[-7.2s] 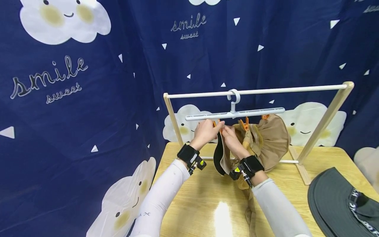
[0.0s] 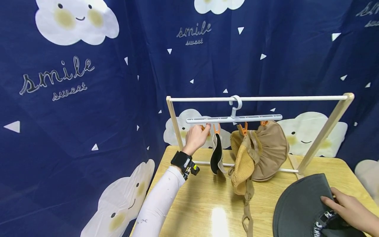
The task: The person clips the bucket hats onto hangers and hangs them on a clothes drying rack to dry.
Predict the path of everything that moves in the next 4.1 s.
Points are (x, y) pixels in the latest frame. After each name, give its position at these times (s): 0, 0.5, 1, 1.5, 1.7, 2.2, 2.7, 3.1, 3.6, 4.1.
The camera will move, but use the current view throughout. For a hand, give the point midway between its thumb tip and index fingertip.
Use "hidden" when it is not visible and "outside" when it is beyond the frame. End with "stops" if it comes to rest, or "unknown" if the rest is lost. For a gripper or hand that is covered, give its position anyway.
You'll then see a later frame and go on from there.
dark gray bucket hat with lettered band: (314, 214) (293, 210) (270, 205) (240, 200) (235, 198) (225, 197) (224, 192) (224, 189) (224, 190) hidden
right hand: (323, 196) (297, 192) (273, 183) (240, 178) (233, 176) (221, 169) (212, 161) (213, 153) (209, 146) unknown

